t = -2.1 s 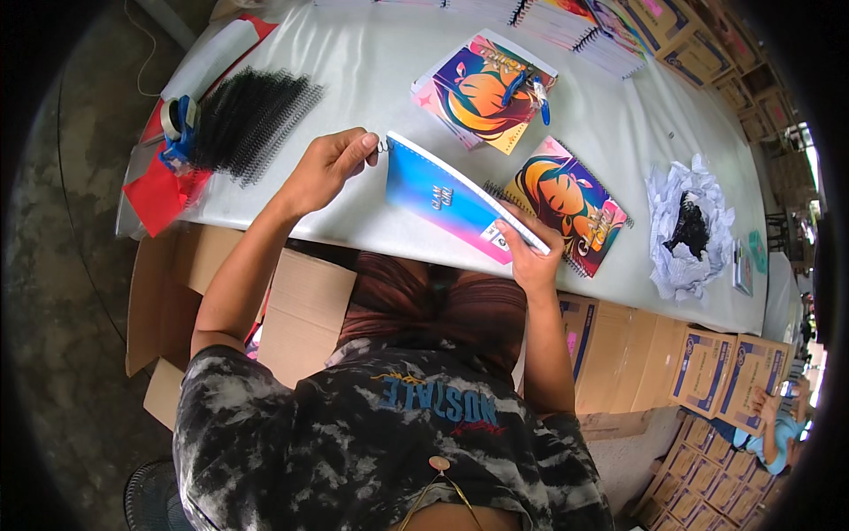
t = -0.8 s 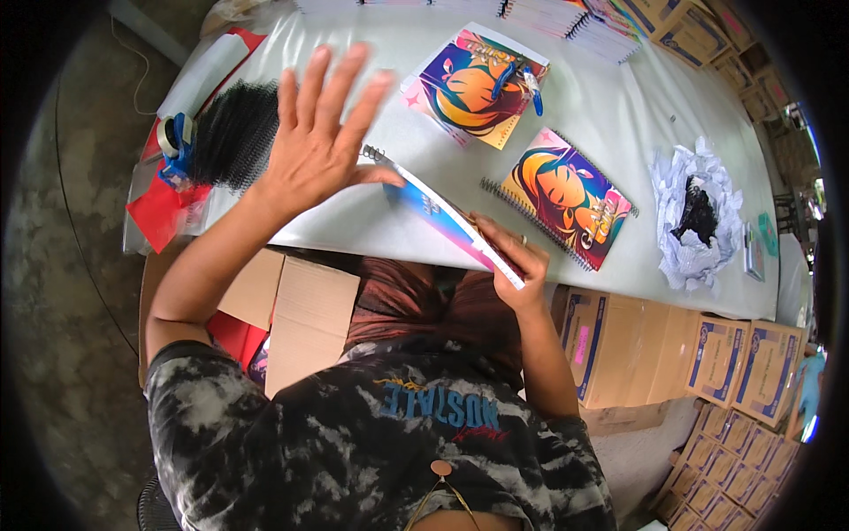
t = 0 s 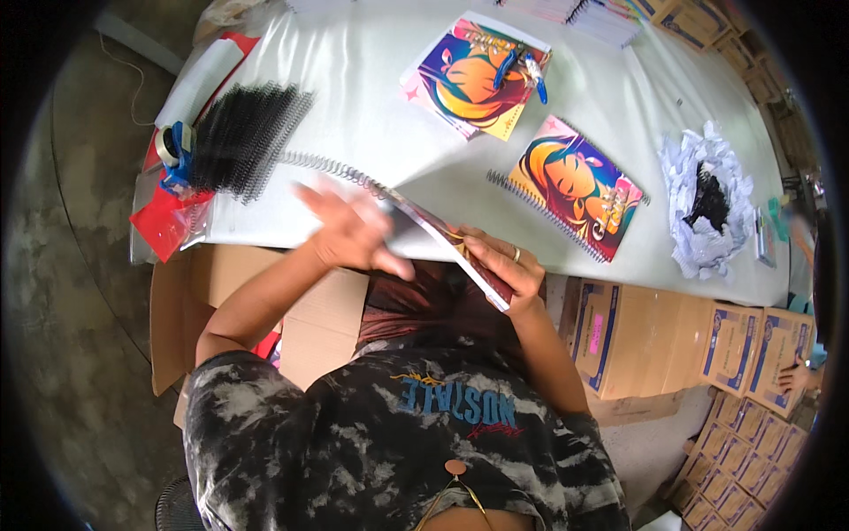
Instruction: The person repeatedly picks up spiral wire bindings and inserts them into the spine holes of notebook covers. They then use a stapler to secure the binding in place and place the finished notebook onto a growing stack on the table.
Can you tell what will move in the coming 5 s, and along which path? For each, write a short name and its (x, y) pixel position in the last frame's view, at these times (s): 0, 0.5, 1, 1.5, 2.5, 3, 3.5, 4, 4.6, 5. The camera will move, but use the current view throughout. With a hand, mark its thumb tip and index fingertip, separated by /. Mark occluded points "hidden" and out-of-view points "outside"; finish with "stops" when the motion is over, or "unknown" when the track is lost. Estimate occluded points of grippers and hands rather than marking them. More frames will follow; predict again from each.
colorful Glam Girl notebook: (442, 239) (445, 248) (432, 254) (435, 222) (517, 210) (540, 274) (629, 252) (603, 189) (606, 191) (614, 185)
black spiral binding coil: (332, 167) (351, 166) (391, 225) (377, 184) (495, 193) (548, 228) (629, 184) (613, 153) (617, 156) (624, 151)
left hand: (409, 285)/(392, 214) (410, 277)/(375, 183) (416, 263)/(378, 169) (447, 300)/(429, 224) (503, 317)/(483, 203) (519, 224)/(529, 211) (565, 203)/(563, 197) (538, 169)/(526, 152) (545, 214)/(539, 169) (543, 195)/(558, 146)
right hand: (466, 254)/(469, 237) (456, 260)/(459, 235) (448, 271)/(446, 245) (457, 252)/(461, 222) (448, 299)/(486, 211) (542, 241)/(554, 235) (655, 248)/(684, 241) (607, 231)/(618, 226) (621, 236)/(636, 224) (624, 231)/(643, 219)

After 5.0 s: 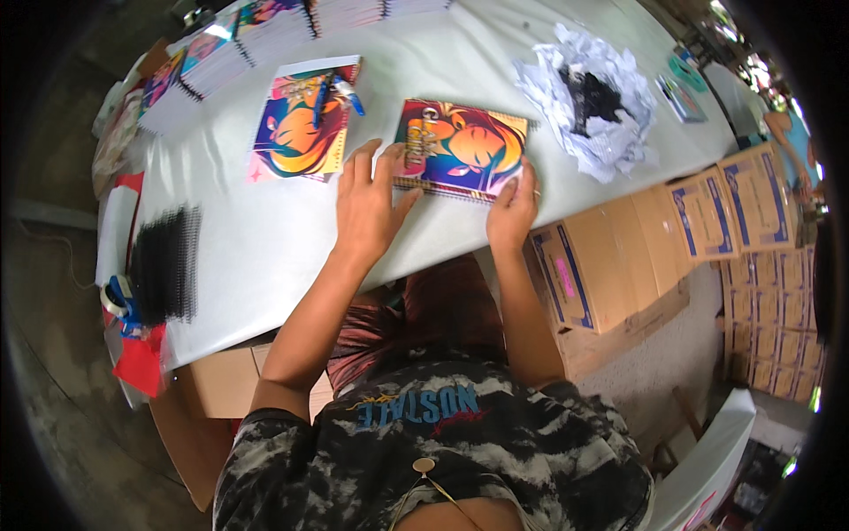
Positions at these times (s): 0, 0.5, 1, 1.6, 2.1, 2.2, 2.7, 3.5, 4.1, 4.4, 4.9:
colorful Glam Girl notebook: (305, 121) (301, 101) (217, 111) (325, 257) (332, 239) (344, 243) (342, 237) (324, 234) (315, 241) (324, 230) (326, 230)
black spiral binding coil: hidden hidden hidden hidden hidden hidden hidden hidden (191, 240) (161, 235) (232, 230)
blue-handled pliers: (336, 92) (336, 92) (336, 92) (336, 92) (336, 92) (384, 152) (338, 84) (303, 113) stops
blue and white pen: (348, 92) (348, 92) (348, 92) (348, 92) (348, 92) (362, 149) (312, 82) (296, 107) stops
left hand: (411, 194)/(395, 145) (288, 149)/(290, 129) (178, 130)/(172, 113) (291, 271)/(271, 260) (306, 268)/(304, 263) (310, 270)/(307, 263) (309, 267)/(305, 256) (300, 260)/(292, 246) (205, 246)/(195, 249) (170, 243)/(166, 234) (226, 234)/(239, 249)
right hand: (514, 180)/(527, 157) (502, 183)/(519, 161) (458, 191)/(486, 158) (376, 235)/(391, 214) (402, 124)/(386, 116) (384, 139)/(377, 132) (337, 65)/(327, 60) (359, 236)/(352, 216) (364, 234)/(346, 211) (369, 223)/(354, 200) (371, 224)/(358, 203)

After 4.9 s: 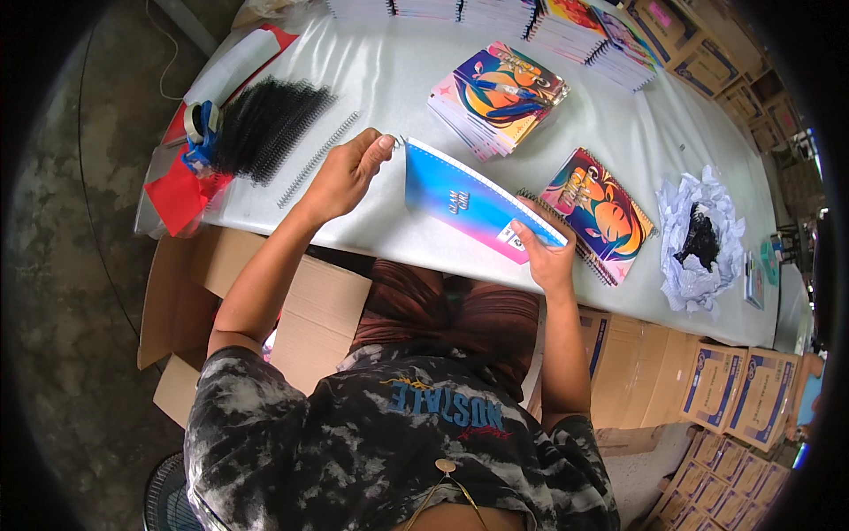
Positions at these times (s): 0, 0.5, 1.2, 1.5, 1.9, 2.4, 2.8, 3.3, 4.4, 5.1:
colorful Glam Girl notebook: (475, 203) (475, 203) (479, 213) (479, 216) (478, 218) (481, 213) (478, 212) (479, 213) (442, 249) (429, 255)
black spiral binding coil: (393, 141) (397, 141) (340, 187) (340, 183) (317, 178) (319, 171) (389, 141) (410, 147) (359, 169) (385, 207)
left hand: (390, 141)/(382, 162) (393, 143)/(386, 156) (403, 155)/(420, 132) (408, 153)/(416, 161) (405, 156)/(403, 159) (410, 152)/(417, 162) (407, 157)/(418, 151) (415, 151)/(416, 138) (387, 233)/(328, 152) (419, 288)/(400, 195)
right hand: (515, 225)/(516, 202) (513, 227)/(517, 202) (520, 238)/(517, 219) (519, 240)/(516, 221) (520, 241)/(517, 221) (520, 238)/(518, 215) (518, 243)/(514, 221) (515, 243)/(513, 219) (471, 267)/(477, 247) (453, 273)/(453, 250)

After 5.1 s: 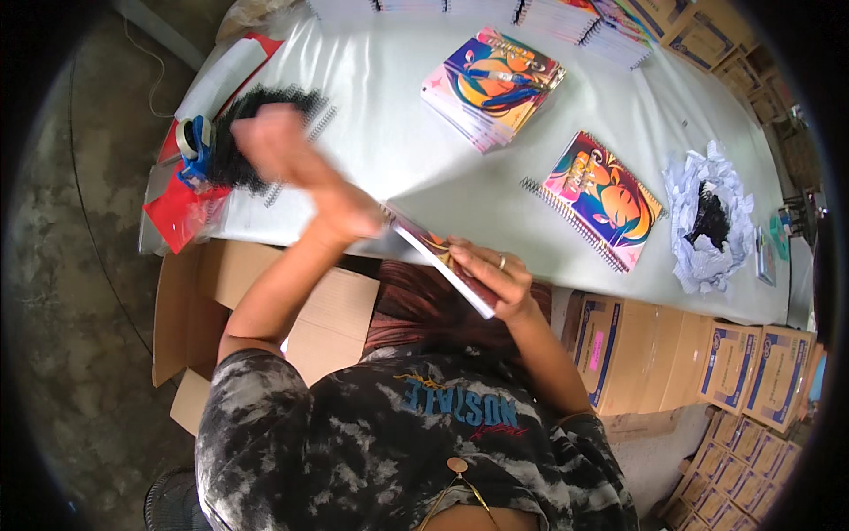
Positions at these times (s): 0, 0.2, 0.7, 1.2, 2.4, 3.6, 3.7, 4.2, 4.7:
colorful Glam Girl notebook: (431, 255) (445, 252) (437, 226) (394, 253) (440, 226) (499, 261) (495, 288) (511, 255) (603, 195)
black spiral binding coil: (382, 210) (349, 179) (387, 172) (354, 261) (403, 187) (529, 213) (519, 215) (551, 233) (589, 236)
left hand: (424, 289)/(395, 197) (413, 274)/(369, 188) (445, 308)/(447, 231) (467, 96)/(469, 78) (447, 306)/(459, 237) (479, 213)/(488, 192) (488, 213)/(491, 199) (510, 216)/(507, 199) (552, 174)/(551, 154)
right hand: (458, 271)/(456, 248) (467, 260)/(471, 233) (468, 249)/(470, 223) (407, 279)/(389, 254) (472, 249)/(467, 222) (511, 243)/(521, 181) (514, 227)/(509, 219) (519, 228)/(538, 221) (609, 247)/(633, 253)

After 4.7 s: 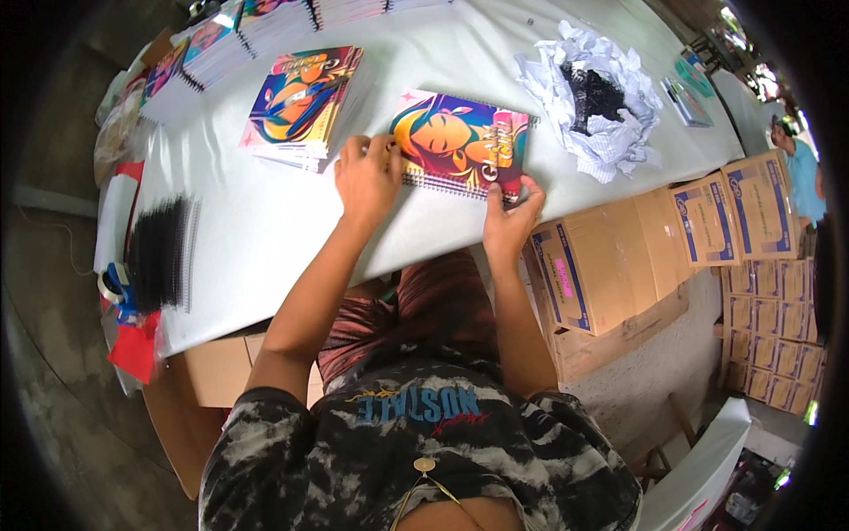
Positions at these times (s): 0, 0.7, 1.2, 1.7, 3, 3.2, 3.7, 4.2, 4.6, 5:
colorful Glam Girl notebook: (301, 101) (262, 89) (334, 235) (321, 230) (314, 242) (316, 238) (314, 238) (313, 241) (306, 254) (293, 268)
black spiral binding coil: (458, 190) (425, 187) stops
black spiral binding coil: (192, 255) (192, 255) (192, 255) (220, 229) (207, 241) (210, 242) (230, 227) (211, 205) (220, 237) (223, 239)
left hand: (397, 151)/(387, 133) (227, 111)/(226, 97) (285, 254)/(280, 231) (224, 232)/(242, 248) (235, 241)/(240, 226) (239, 234)/(232, 218) (238, 242)/(240, 211) (232, 245)/(230, 219) (264, 230)/(200, 173) (313, 305)/(247, 239)
right hand: (496, 185)/(527, 177) (447, 179)/(488, 142) (377, 237)/(368, 222) (376, 221)/(367, 196) (373, 235)/(357, 217) (374, 234)/(361, 215) (375, 238)/(353, 221) (372, 246)/(352, 226) (363, 255)/(344, 235) (346, 273)/(332, 255)

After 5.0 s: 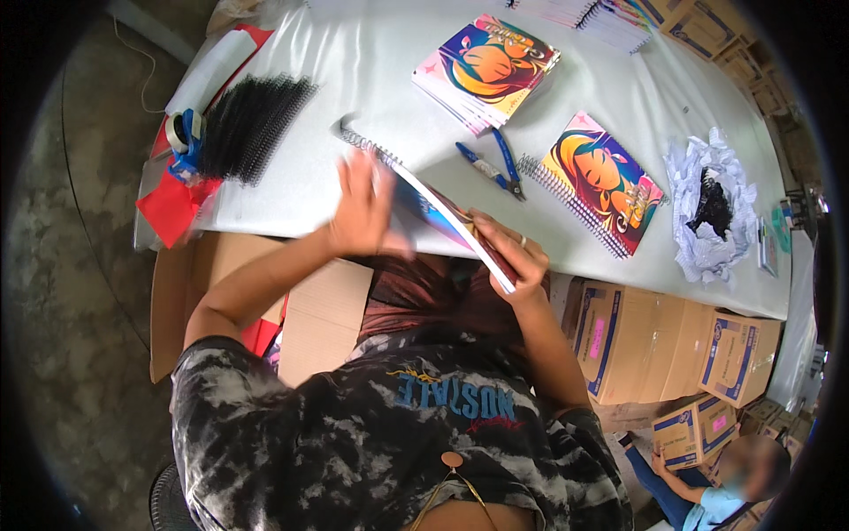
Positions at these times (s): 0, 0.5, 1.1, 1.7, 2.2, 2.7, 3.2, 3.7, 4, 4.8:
colorful Glam Girl notebook: (442, 215) (432, 240) (439, 245) (461, 230) (420, 206) (432, 174) (510, 244) (603, 218) (618, 177) (611, 179)
colorful Glam Girl notebook: (488, 65) (488, 65) (488, 65) (488, 65) (488, 65) (488, 65) (488, 65) (488, 65) (488, 65) (470, 194)
black spiral binding coil: (365, 143) (366, 181) (318, 154) (360, 143) (386, 173) (437, 167) (539, 187) (639, 214) (638, 152) (636, 153)
left hand: (417, 258)/(388, 158) (381, 221)/(340, 133) (428, 263)/(374, 154) (472, 234)/(439, 108) (460, 313)/(464, 236) (471, 325)/(479, 245) (513, 178)/(520, 171) (590, 187)/(591, 173) (588, 130)/(574, 106) (397, 173)/(405, 159)
right hand: (475, 246)/(479, 222) (459, 256)/(459, 233) (459, 252)/(457, 229) (471, 241)/(463, 210) (450, 245)/(447, 212) (455, 237)/(472, 186) (540, 205)/(543, 199) (605, 208)/(626, 194) (641, 211)/(653, 200) (514, 223)/(515, 208)

